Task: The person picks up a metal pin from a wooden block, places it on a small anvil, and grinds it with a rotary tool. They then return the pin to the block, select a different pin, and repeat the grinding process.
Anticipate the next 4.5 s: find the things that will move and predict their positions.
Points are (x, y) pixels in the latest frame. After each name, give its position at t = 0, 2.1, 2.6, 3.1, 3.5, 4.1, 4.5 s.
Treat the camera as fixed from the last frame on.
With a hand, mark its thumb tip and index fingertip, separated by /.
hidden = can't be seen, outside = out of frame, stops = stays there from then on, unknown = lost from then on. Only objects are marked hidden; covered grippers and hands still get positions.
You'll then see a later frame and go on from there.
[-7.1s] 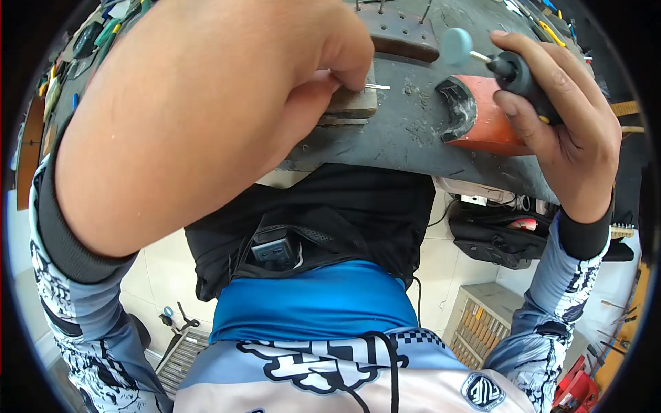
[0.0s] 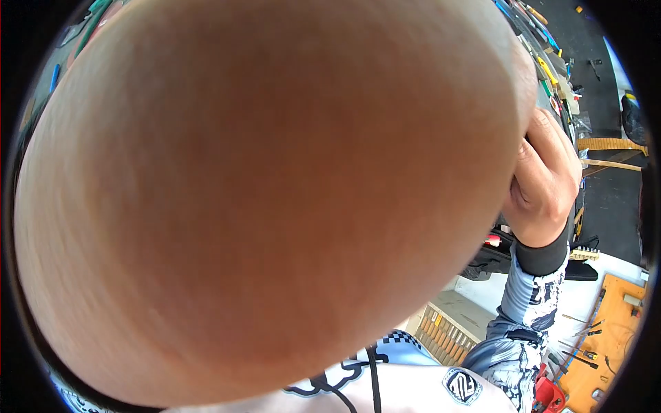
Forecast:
black rotary tool with blue-green grinding wheel: hidden hidden hidden (552, 122) (590, 184) (587, 189) (587, 182)
thin metal pin: hidden hidden hidden hidden (500, 91) (509, 20) outside
right hand: (494, 149)/(494, 119) (492, 150)/(496, 123) (490, 153)/(494, 123) (534, 116)/(549, 82) (619, 169)/(615, 152) (622, 190)/(615, 170) (618, 177)/(612, 160)

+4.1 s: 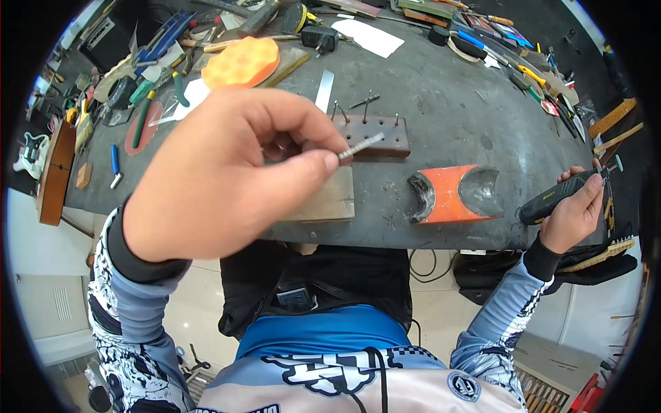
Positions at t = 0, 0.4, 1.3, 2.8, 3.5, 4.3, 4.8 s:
black rotary tool with blue-green grinding wheel: (561, 194) (558, 187) (558, 179) (551, 173) (541, 165) (447, 197) (426, 190)
thin metal pin: (359, 147) (383, 58) (391, 101) (388, 116) (380, 116) stops
thin metal pin: hidden (326, 135) (326, 135) (326, 135) (366, 178) (340, 216) (362, 197)
left hand: (324, 166)/(324, 159) (369, 74)/(368, 67) (375, 115)/(383, 112) (390, 122)/(395, 125) (308, 162)/(335, 149) (273, 250)/(298, 222) (294, 218)/(320, 195)
right hand: (597, 176)/(590, 158) (589, 165)/(583, 149) (585, 153)/(579, 142) (579, 143)/(574, 135) (547, 141)/(552, 123) (445, 206)/(432, 168) (434, 202)/(410, 164)

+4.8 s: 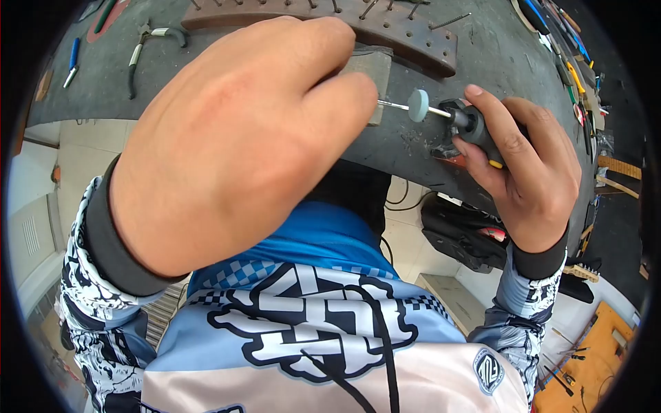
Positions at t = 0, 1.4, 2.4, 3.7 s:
left hand: (295, 109)/(353, 82) (293, 136)/(336, 85) (317, 128)/(351, 85) (302, 138)/(339, 81)

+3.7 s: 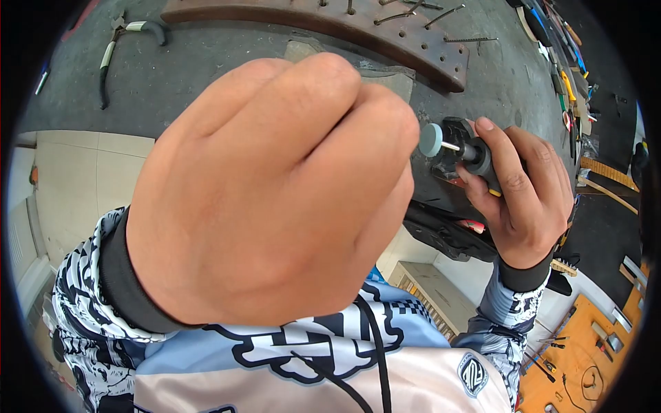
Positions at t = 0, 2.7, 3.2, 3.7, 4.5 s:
left hand: (318, 176)/(366, 120) (316, 169)/(365, 119) (327, 164)/(373, 119) (333, 162)/(378, 122) (325, 166)/(370, 117)

